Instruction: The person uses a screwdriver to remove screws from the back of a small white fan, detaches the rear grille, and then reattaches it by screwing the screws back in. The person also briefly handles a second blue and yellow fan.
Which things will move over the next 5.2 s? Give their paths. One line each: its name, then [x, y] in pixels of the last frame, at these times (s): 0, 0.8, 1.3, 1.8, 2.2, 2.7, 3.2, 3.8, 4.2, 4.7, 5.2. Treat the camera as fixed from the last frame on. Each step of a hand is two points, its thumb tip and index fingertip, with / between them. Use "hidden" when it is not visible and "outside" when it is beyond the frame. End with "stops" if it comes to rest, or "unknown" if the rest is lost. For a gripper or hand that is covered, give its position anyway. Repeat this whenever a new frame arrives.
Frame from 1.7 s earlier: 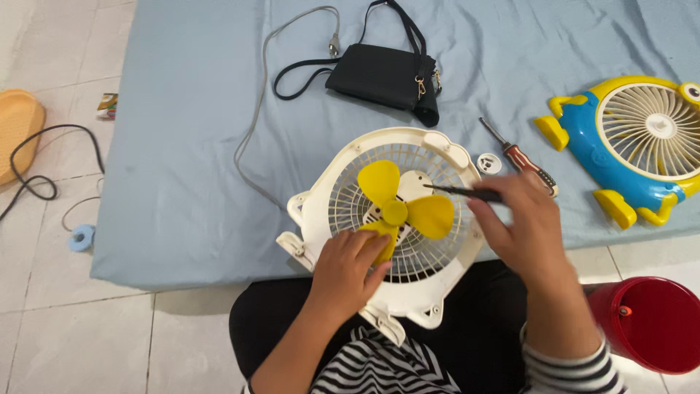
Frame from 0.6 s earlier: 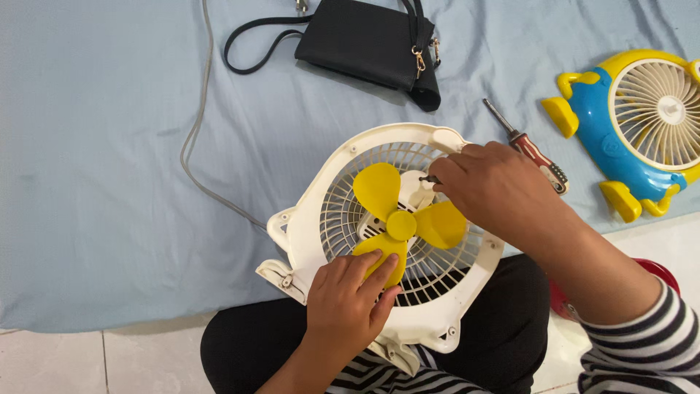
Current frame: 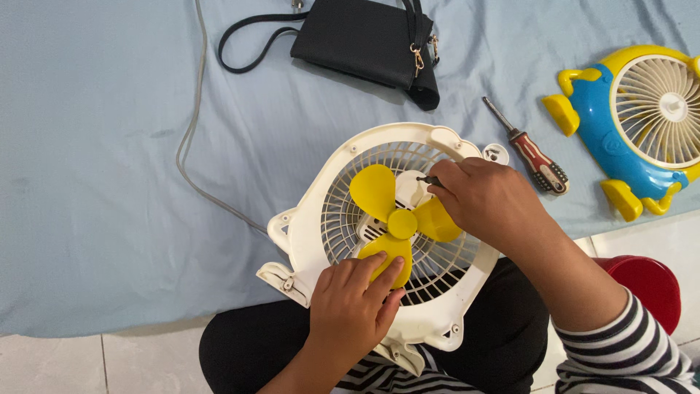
small black screwdriver: [431, 181] [442, 183] [434, 183] [437, 182] [474, 193] [452, 265] [431, 251] [425, 252] [421, 253] hidden hidden
left hand: [402, 296]/[398, 262] [403, 302]/[403, 268] [400, 304]/[403, 272] [401, 306]/[404, 272] [396, 304]/[405, 273] [400, 302]/[413, 272] [393, 298]/[409, 268] [385, 289]/[394, 262] [384, 285]/[389, 260] [384, 286]/[388, 261] [308, 258]/[276, 226]
right hand: [432, 190]/[441, 178] [435, 193]/[448, 173] [471, 203]/[445, 182] [446, 198]/[449, 176] [485, 210]/[496, 190] [462, 286]/[466, 262] [458, 283]/[445, 259] [451, 281]/[429, 261] [453, 287]/[426, 261] [452, 263]/[437, 247] [438, 262]/[438, 256]

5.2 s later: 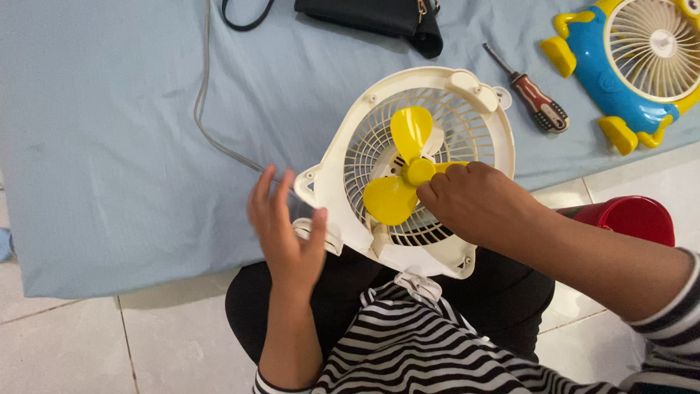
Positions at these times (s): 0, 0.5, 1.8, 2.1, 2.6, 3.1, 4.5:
white fan body with yellow blades: [413, 175] [411, 175] [423, 159] [423, 154] [428, 149] [431, 147] [416, 145]
left hand: [321, 206]/[289, 175] [320, 208]/[295, 172] [323, 215]/[294, 182] [323, 217]/[294, 186] [325, 215]/[296, 184] [326, 211]/[291, 181] [325, 197]/[305, 165]
right hand: [448, 204]/[448, 197] [442, 205]/[441, 199] [447, 186]/[412, 166] [448, 185]/[420, 164] [443, 182]/[416, 162] [439, 183]/[413, 167] [434, 170]/[407, 153]

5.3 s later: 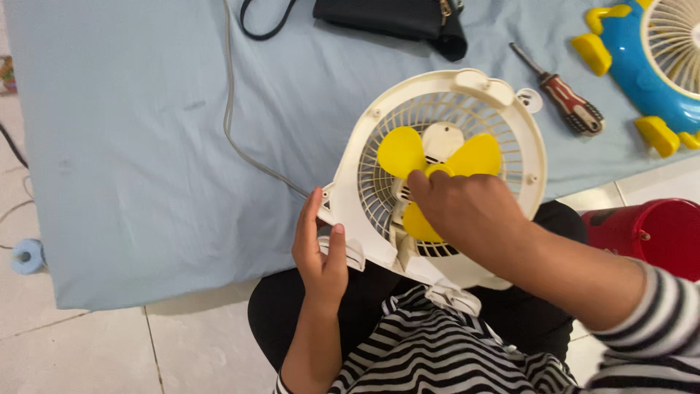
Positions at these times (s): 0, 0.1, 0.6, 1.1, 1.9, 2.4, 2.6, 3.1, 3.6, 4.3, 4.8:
white fan body with yellow blades: [435, 182] [435, 179] [409, 193] [380, 170] [408, 137] stops
blue and yellow fan cover: [658, 60] [658, 60] [658, 60] [658, 60] [658, 60] [658, 60] [658, 60] [655, 69] [682, 64] [387, 92] [386, 80]
small black screwdriver: hidden hidden hidden [699, 255] [646, 325] [550, 203] [540, 165] stops
left hand: [338, 224]/[318, 192] [336, 222]/[318, 192] [325, 238]/[324, 214] [303, 234]/[300, 214] [554, 286]/[555, 277] [484, 257]/[486, 231] [452, 255]/[447, 219] [424, 236]/[415, 228] [448, 266]/[438, 238] [351, 264]/[323, 229] [341, 239]/[328, 218]
right hand: [434, 201]/[435, 191] [432, 197]/[435, 191] [443, 273]/[459, 263] [636, 237]/[629, 220] [564, 281]/[561, 266] [508, 201]/[517, 184] [561, 187]/[599, 164] [625, 155]/[696, 135] [682, 184]/outside [471, 220]/[495, 157] [462, 207]/[482, 153]

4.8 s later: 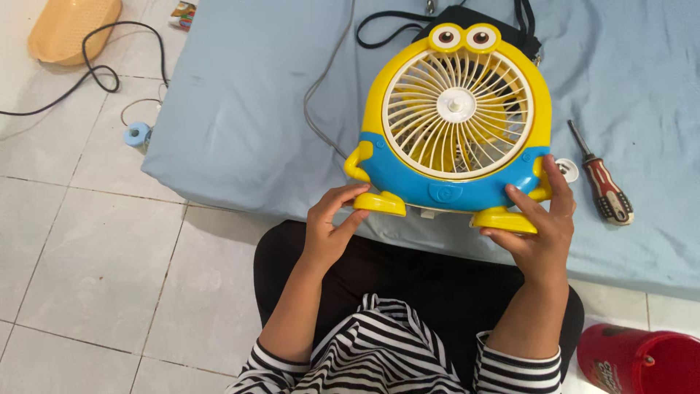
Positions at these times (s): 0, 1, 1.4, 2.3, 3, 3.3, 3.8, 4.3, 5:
white fan body with yellow blades: [454, 126] [454, 126] [454, 126] [450, 127] [451, 124] [454, 123] [458, 120] [469, 118] [466, 126]
blue and yellow fan cover: [455, 123] [455, 117] [474, 127] [472, 126] [470, 122] [472, 120] [463, 115] [471, 115] [466, 123]
left hand: [368, 211]/[366, 187] [364, 212]/[360, 188] [423, 235]/[428, 230] [476, 209]/[487, 207] [492, 220]/[512, 204] [494, 220]/[513, 202] [392, 213]/[363, 177] [400, 210]/[398, 192] [374, 180]/[383, 192]
right hand: [477, 232]/[508, 188] [509, 238]/[529, 209] [515, 239]/[525, 215] [496, 225]/[511, 207] [481, 225]/[499, 210] [480, 225]/[498, 210] [538, 206]/[555, 190] [517, 205]/[552, 202] [427, 217]/[427, 221]

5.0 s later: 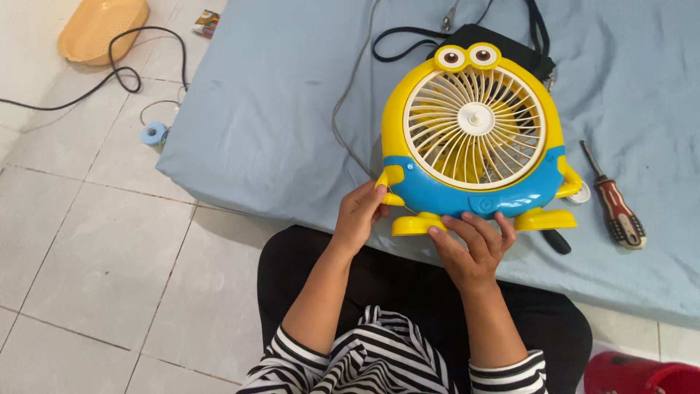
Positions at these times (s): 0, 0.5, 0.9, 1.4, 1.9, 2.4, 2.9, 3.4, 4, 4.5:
white fan body with yellow blades: [474, 138] [450, 151] [449, 153] [464, 157] [459, 164] [459, 95] [426, 176] [420, 165] [417, 160] [421, 158]
blue and yellow fan cover: [474, 135] [451, 147] [451, 149] [464, 158] [460, 165] [450, 141] [423, 195] [418, 180] [417, 174] [420, 171]
left hand: [380, 187]/[389, 199] [353, 186]/[362, 193] [353, 187]/[362, 198] [368, 125]/[375, 129] [401, 127]/[398, 131] [372, 151]/[357, 119] [361, 199]/[359, 192] [348, 202]/[353, 200] [370, 210]/[358, 202] [352, 193]/[354, 187]
right hand: [431, 227]/[430, 230] [572, 219]/[560, 220] [553, 209]/[537, 224] [580, 161]/[569, 149] [536, 146]/[524, 156] [518, 171]/[546, 138] [486, 216]/[491, 205] [484, 208]/[500, 188] [460, 212]/[476, 189] [443, 222]/[470, 209]

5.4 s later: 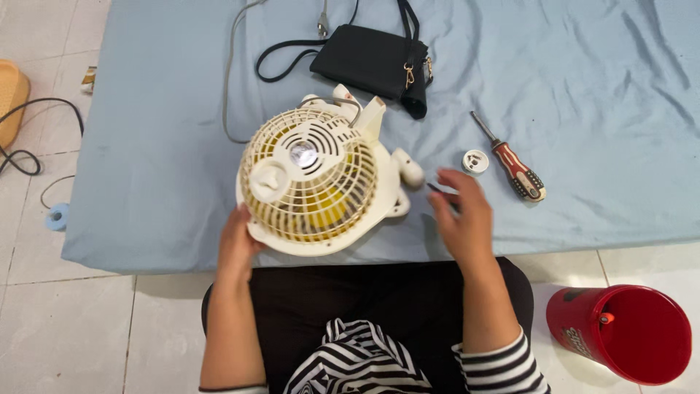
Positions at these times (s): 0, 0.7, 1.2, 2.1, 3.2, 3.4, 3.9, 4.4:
white fan body with yellow blades: [315, 177] [314, 174] [327, 182] [308, 189] [307, 196] [308, 194] [314, 185] [322, 163]
blue and yellow fan cover: [313, 192] [312, 184] [324, 190] [304, 197] [304, 203] [304, 201] [311, 192] [320, 174]
left hand: [242, 204]/[256, 200] [238, 190]/[250, 183] [252, 198]/[266, 193] [230, 197]/[247, 197] [230, 195]/[242, 202] [228, 197]/[243, 201] [230, 190]/[248, 189] [239, 198]/[226, 190]
right hand: [432, 194]/[443, 173] [399, 155]/[399, 166] [370, 85]/[365, 91] [495, 157]/[503, 136] [482, 157]/[484, 153] [479, 156]/[484, 155] [493, 143]/[496, 137] [421, 209]/[426, 202]

